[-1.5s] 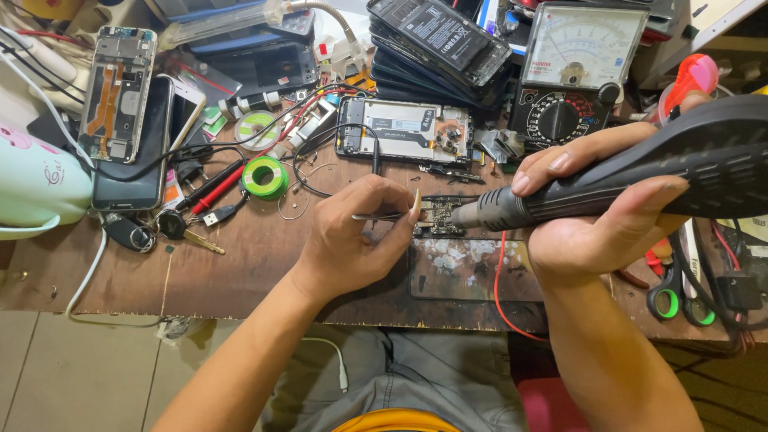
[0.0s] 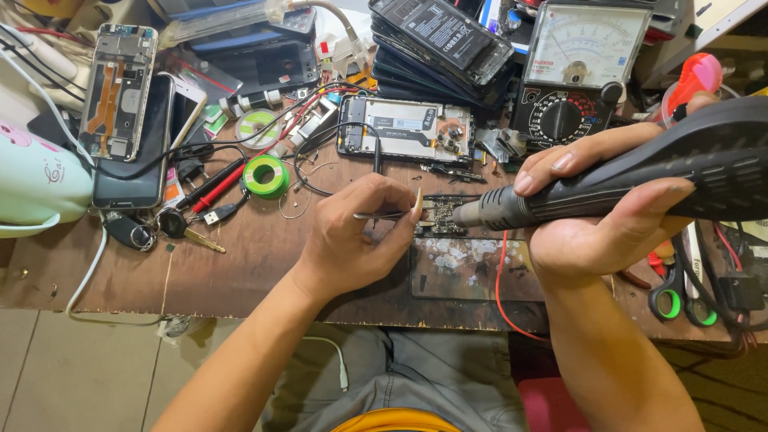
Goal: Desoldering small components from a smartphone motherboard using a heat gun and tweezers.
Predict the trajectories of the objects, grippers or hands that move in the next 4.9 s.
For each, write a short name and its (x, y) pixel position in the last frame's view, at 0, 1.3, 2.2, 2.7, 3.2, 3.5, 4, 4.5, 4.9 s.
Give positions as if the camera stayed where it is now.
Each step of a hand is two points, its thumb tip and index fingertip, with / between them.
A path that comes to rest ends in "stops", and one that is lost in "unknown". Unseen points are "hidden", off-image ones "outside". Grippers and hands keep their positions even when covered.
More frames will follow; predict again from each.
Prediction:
black hot air gun: (636, 172) (637, 172) (636, 171) (637, 173) (632, 145) (622, 121) (620, 134) (624, 115) (622, 102)
metal tweezers: (386, 218) (386, 218) (387, 218) (385, 219) (370, 208) (371, 206) (369, 204) (365, 207) (365, 173)
left hand: (412, 208)/(410, 210) (414, 208)/(410, 210) (413, 208)/(411, 211) (412, 206)/(407, 209) (400, 196)/(396, 199) (399, 196)/(397, 196) (402, 190)/(396, 194) (400, 192)/(390, 193) (398, 167)/(391, 166)
right hand: (675, 185)/(614, 128) (677, 187)/(657, 98) (678, 185)/(628, 113) (676, 185)/(606, 145) (655, 148)/(683, 64) (636, 126)/(660, 41) (652, 141)/(674, 59) (651, 109)/(668, 31) (661, 99)/(652, 25)

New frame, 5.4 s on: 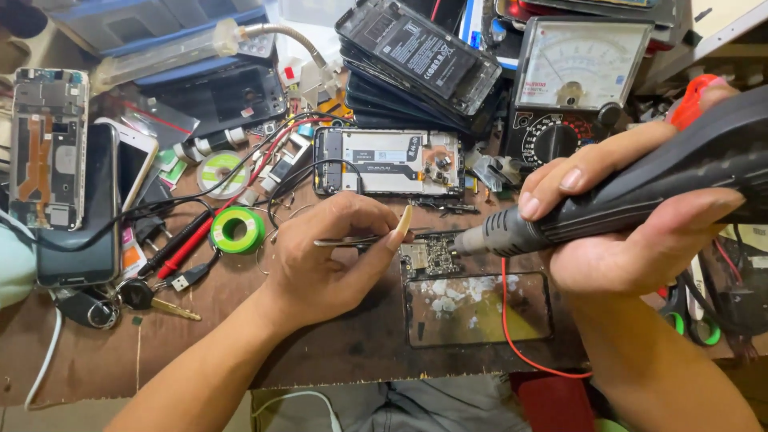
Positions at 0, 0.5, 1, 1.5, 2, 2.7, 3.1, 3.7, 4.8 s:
black hot air gun: (648, 182) (646, 190) (634, 191) (623, 194) (617, 190) (640, 183) (642, 188) (652, 184) (640, 180)
metal tweezers: (356, 241) (373, 240) (375, 234) (373, 228) (365, 226) (327, 197) (343, 218) (376, 252) (382, 247)
left hand: (399, 229)/(390, 231) (405, 233)/(399, 230) (405, 227)/(401, 223) (402, 223)/(396, 224) (395, 218)/(389, 219) (376, 210)/(347, 194) (384, 210)/(368, 213) (416, 238)/(401, 239) (419, 236)/(401, 237)
right hand: (726, 204)/(704, 88) (708, 216)/(701, 100) (700, 214)/(617, 150) (683, 207)/(580, 191) (679, 204)/(587, 169) (693, 205)/(683, 95) (688, 211)/(691, 101) (701, 207)/(696, 99) (693, 202)/(696, 99)

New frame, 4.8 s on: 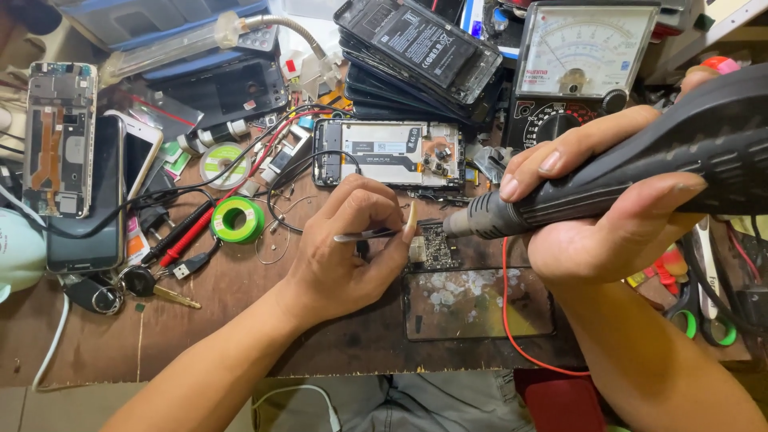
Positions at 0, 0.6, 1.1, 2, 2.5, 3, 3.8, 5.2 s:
metal tweezers: (373, 235) (373, 238) (373, 235) (376, 237) (377, 237) (376, 237) (373, 233) (361, 217)
left hand: (410, 224)/(392, 225) (411, 224)/(392, 228) (407, 223)/(389, 227) (409, 225)/(394, 228) (409, 225)/(393, 228) (409, 223)/(392, 229) (409, 219)/(391, 225) (399, 205)/(374, 211)
right hand: (686, 182)/(693, 76) (695, 180)/(700, 68) (684, 176)/(692, 63) (691, 185)/(692, 68) (683, 183)/(687, 69) (685, 181)/(689, 66) (688, 190)/(694, 74) (684, 185)/(677, 81)

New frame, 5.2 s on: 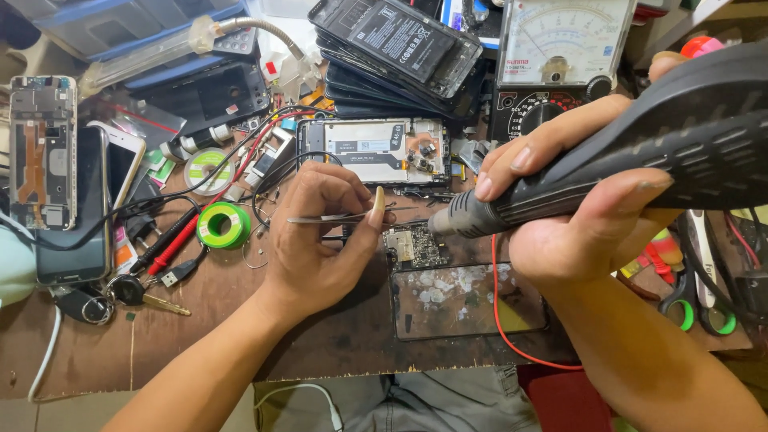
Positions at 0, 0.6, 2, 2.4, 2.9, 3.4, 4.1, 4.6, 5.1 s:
black hot air gun: (618, 156) (610, 157) (610, 158) (606, 160) (616, 155) (599, 168) (572, 182) (575, 181) (567, 177)
metal tweezers: (338, 218) (331, 219) (351, 224) stops
right hand: (653, 173)/(651, 63) (654, 181)/(648, 66) (664, 177)/(671, 56) (661, 179)/(661, 58) (667, 176)/(675, 57) (657, 191)/(583, 129) (623, 196)/(542, 172) (623, 198)/(539, 174) (614, 193)/(534, 170)

